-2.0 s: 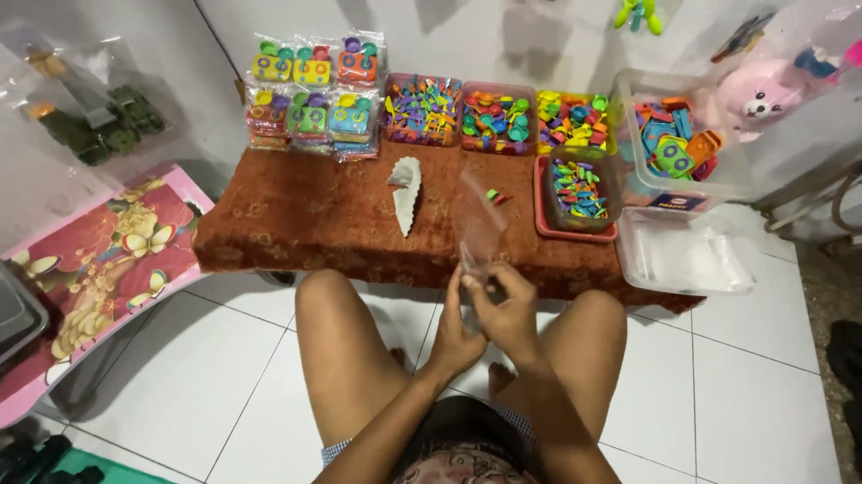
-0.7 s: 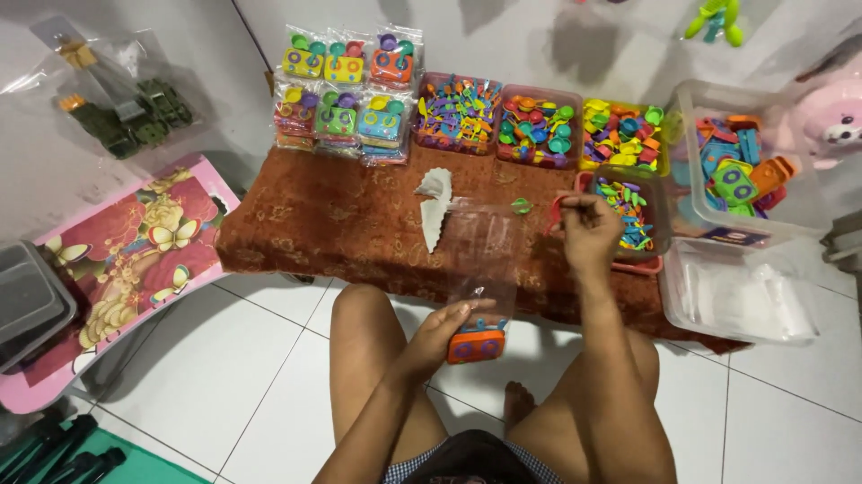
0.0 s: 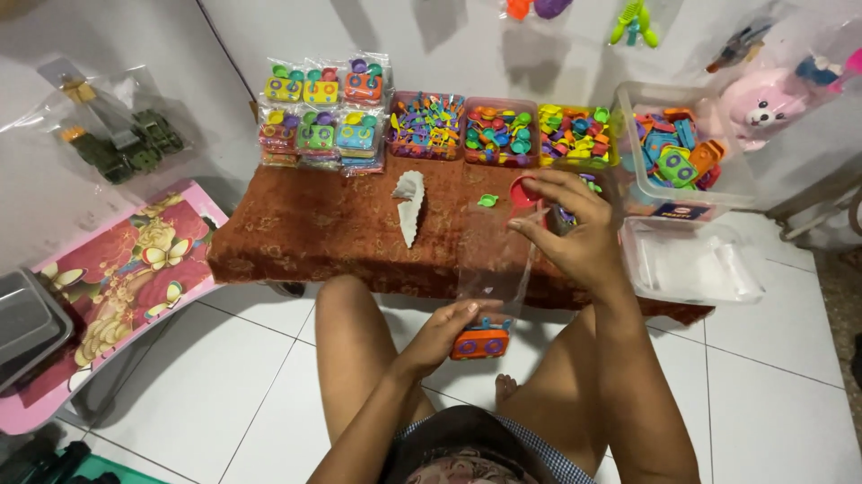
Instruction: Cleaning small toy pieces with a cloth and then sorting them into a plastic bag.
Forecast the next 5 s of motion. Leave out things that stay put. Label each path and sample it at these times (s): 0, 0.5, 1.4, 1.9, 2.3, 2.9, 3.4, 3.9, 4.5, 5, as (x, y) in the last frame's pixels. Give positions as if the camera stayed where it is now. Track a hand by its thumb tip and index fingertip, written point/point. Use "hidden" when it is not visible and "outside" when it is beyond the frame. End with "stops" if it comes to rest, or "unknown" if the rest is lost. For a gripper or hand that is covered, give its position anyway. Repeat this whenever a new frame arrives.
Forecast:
clear plastic bag with orange toy stove: (492, 276) (493, 288) (485, 284) (493, 284) (484, 281) (468, 279) (444, 273) (449, 275) (481, 286) (481, 298)
small red toy pan: (524, 192) (518, 231) (485, 297) (492, 304) (493, 312) (466, 315) (449, 300) (450, 300) (478, 321) (483, 328)
small green toy pot: (488, 200) (488, 200) (488, 200) (488, 200) (488, 200) (488, 200) (488, 200) (488, 188) (482, 211) (480, 267)
left hand: (473, 306)/(497, 303) (478, 313)/(499, 300) (483, 324)/(491, 299) (477, 344)/(489, 316) (483, 342)/(492, 312) (460, 327)/(473, 302) (439, 313)/(451, 299) (443, 310)/(455, 305) (468, 328)/(477, 317) (476, 335)/(484, 308)
right hand: (509, 221)/(521, 186) (514, 229)/(520, 219) (504, 278)/(519, 233) (487, 291)/(489, 278) (487, 300)/(491, 283) (513, 252)/(507, 251) (503, 213)/(504, 210) (500, 192)/(504, 187) (490, 233)/(498, 206) (490, 260)/(493, 243)

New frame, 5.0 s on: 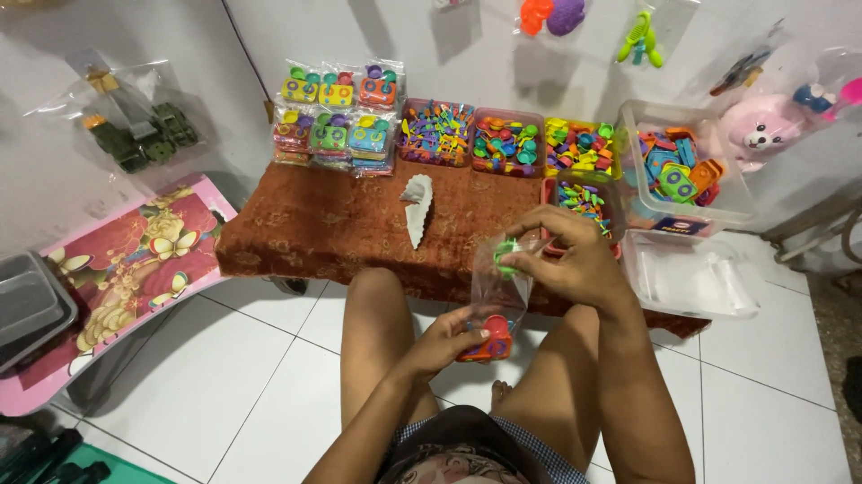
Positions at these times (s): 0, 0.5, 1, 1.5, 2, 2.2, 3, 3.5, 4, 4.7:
clear plastic bag with orange toy stove: (496, 296) (502, 295) (488, 282) (492, 273) (490, 282) (485, 280) (494, 278) (485, 284) (469, 270) (486, 275)
small red toy pan: (496, 325) (501, 329) (493, 324) (492, 321) (490, 317) (493, 320) (495, 320) (497, 322) (485, 304) (492, 319)
small green toy pot: (508, 255) (505, 303) (495, 303) (497, 300) (493, 301) (491, 300) (494, 299) (488, 302) (466, 284) (476, 306)
left hand: (487, 333)/(494, 308) (491, 332)/(496, 309) (488, 321)/(491, 299) (492, 322)/(492, 286) (491, 325)/(485, 288) (490, 319)/(482, 290) (492, 323)/(487, 290) (493, 320)/(489, 289) (474, 292)/(471, 271) (478, 299)/(474, 279)
right hand: (509, 256)/(513, 240) (511, 253)/(517, 248) (498, 329)/(512, 279) (494, 320)/(507, 293) (497, 313)/(508, 297) (496, 314)/(511, 293) (503, 310)/(512, 294) (504, 303)/(509, 296) (468, 323)/(490, 288) (492, 299)/(496, 292)

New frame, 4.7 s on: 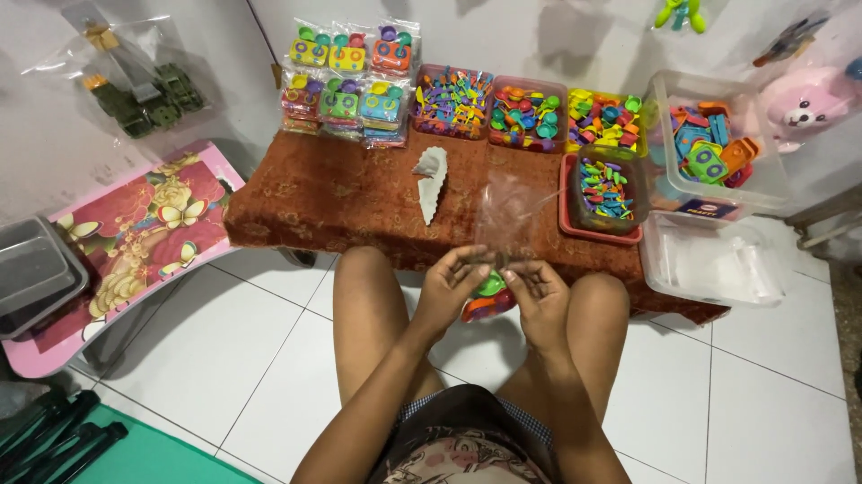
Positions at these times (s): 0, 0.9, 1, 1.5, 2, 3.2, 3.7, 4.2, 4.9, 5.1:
clear plastic bag with orange toy stove: (501, 250) (506, 251) (511, 251) (509, 258) (494, 240) (503, 247) (503, 234) (507, 245) (497, 271) (502, 281)
small red toy pan: (505, 296) (511, 293) (513, 291) (511, 303) (507, 288) (515, 287) (518, 284) (518, 280) (511, 278) (521, 282)
left hand: (491, 275)/(487, 254) (486, 277)/(493, 274) (487, 279)/(491, 274) (484, 273)/(491, 269) (470, 258)/(479, 255) (473, 261)/(482, 258) (470, 259)/(475, 252) (473, 261)/(472, 245) (480, 267)/(471, 265) (492, 289)/(482, 245)
right hand: (506, 275)/(510, 268) (531, 265)/(540, 258) (539, 263)/(547, 258) (571, 258)/(575, 253) (616, 294)/(604, 282) (524, 263)/(527, 258) (531, 263)/(533, 257) (530, 265)/(543, 243) (517, 267)/(523, 262) (526, 255)/(536, 243)

